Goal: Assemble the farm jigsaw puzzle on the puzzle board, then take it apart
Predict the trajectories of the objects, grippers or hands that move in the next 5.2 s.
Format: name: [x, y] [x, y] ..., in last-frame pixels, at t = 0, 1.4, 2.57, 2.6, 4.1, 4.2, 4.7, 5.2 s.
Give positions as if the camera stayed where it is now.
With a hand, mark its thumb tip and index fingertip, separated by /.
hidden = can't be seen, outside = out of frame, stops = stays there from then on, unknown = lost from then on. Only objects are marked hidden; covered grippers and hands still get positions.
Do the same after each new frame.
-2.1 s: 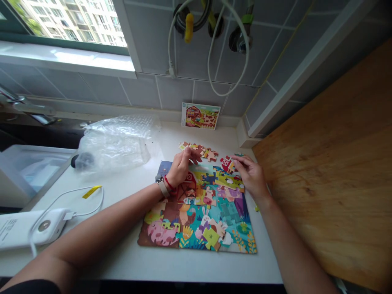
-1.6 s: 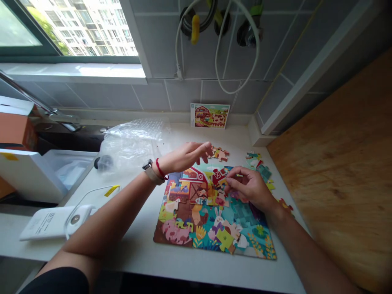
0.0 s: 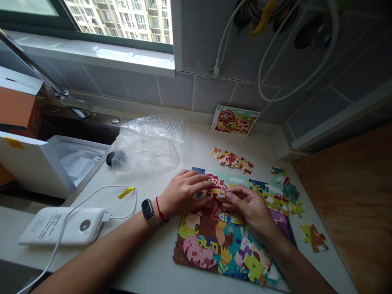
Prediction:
red barn window puzzle piece: [213, 181] [198, 183] stops
left hand: [211, 195]/[213, 184] [190, 191]/[195, 187] [197, 196]/[201, 183] [198, 196]/[201, 183] [196, 184]/[198, 165] [196, 184]/[199, 165] [196, 182]/[196, 172] [194, 180]/[176, 188]
right hand: [226, 193]/[226, 194] [226, 197]/[222, 203] [225, 197]/[221, 202] [225, 197]/[221, 202] [224, 200]/[219, 203] stops

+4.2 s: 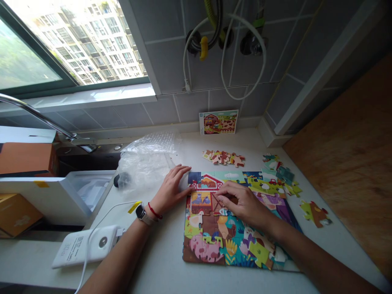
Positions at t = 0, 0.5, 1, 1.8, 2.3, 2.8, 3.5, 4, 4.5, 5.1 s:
pale green corner puzzle piece with red roof edge: [270, 167] [270, 167] [270, 167] [270, 167] [269, 162] [257, 156] [213, 190] [213, 190] [194, 177] [196, 176]
left hand: [194, 187]/[193, 170] [192, 184]/[191, 176] [189, 183]/[175, 194] [191, 184]/[179, 192] [192, 184]/[179, 194] [194, 185]/[182, 196] [210, 204]/[208, 189] [205, 191]/[201, 188] [188, 173]/[186, 172] [191, 175]/[189, 171]
right hand: [218, 195]/[215, 199] [218, 196]/[215, 200] [218, 197]/[215, 198] [223, 193]/[219, 193] [271, 166]/[272, 159] [261, 158]/[266, 160] [219, 193]/[229, 192] [218, 195]/[224, 194] [225, 189]/[224, 193] [232, 184]/[225, 196]

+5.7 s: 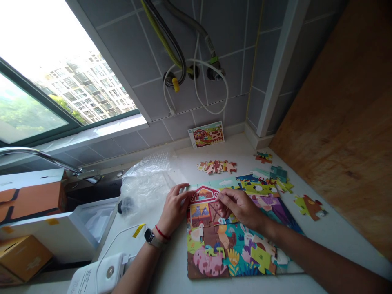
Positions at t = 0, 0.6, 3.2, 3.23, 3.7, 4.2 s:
left hand: [188, 196]/[196, 193] [193, 199]/[196, 195] [182, 194]/[185, 198] [182, 194]/[185, 198] [195, 196]/[194, 201] [257, 185]/[260, 170]

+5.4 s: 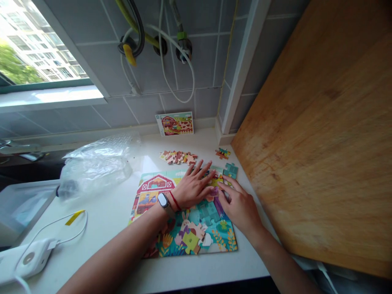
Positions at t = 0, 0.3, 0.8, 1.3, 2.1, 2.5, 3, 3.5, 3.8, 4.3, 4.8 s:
yellow-green puzzle section with tractor and sheep: [215, 179] [215, 179] [215, 180] [214, 180] [208, 180] [208, 180] [208, 183] stops
left hand: [214, 188]/[217, 172] [211, 185]/[217, 179] [213, 188]/[218, 179] [212, 188]/[215, 179] [183, 183]/[193, 174] [185, 180]/[193, 172] [201, 191]/[203, 181] stops
right hand: [222, 190]/[216, 182] [222, 190]/[216, 182] [221, 190]/[216, 182] [221, 191]/[215, 183] [222, 188]/[216, 185] [224, 189]/[216, 186] [224, 188]/[218, 185] [223, 189]/[217, 187] [220, 197]/[215, 184] [226, 242]/[206, 200] [232, 244]/[209, 207]

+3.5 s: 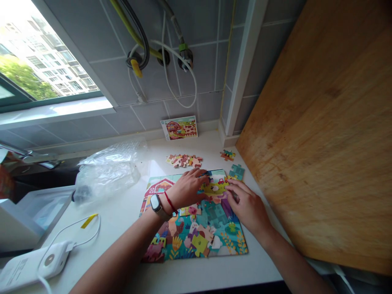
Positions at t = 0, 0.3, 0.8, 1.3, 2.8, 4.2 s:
left hand: [207, 197]/[208, 184] [207, 197]/[208, 182] [205, 197]/[208, 182] [206, 196]/[208, 182] [206, 196]/[208, 180] [208, 189]/[210, 178]
right hand: [230, 191]/[224, 189] [227, 199]/[222, 186] [235, 245]/[214, 203] [242, 247]/[216, 209] [245, 248]/[210, 222] [232, 232]/[215, 208]

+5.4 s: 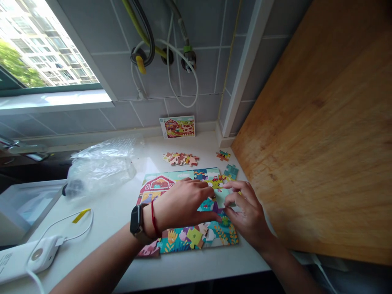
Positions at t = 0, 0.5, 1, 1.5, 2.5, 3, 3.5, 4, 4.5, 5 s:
pale blue sky puzzle piece: [222, 197] [222, 193] [205, 205] [210, 201] [221, 187] [199, 171] stops
left hand: [220, 215]/[213, 199] [211, 195]/[212, 193] [194, 202]/[197, 204] [202, 199]/[205, 201] [189, 180]/[196, 167] [186, 180]/[194, 171] [189, 180]/[195, 167] [189, 181]/[195, 170] stops
right hand: [229, 199]/[226, 208] [225, 198]/[221, 204] [205, 215]/[204, 192] [207, 206]/[204, 193] [224, 183]/[225, 179] [195, 163]/[196, 165] [202, 173]/[198, 168] stops

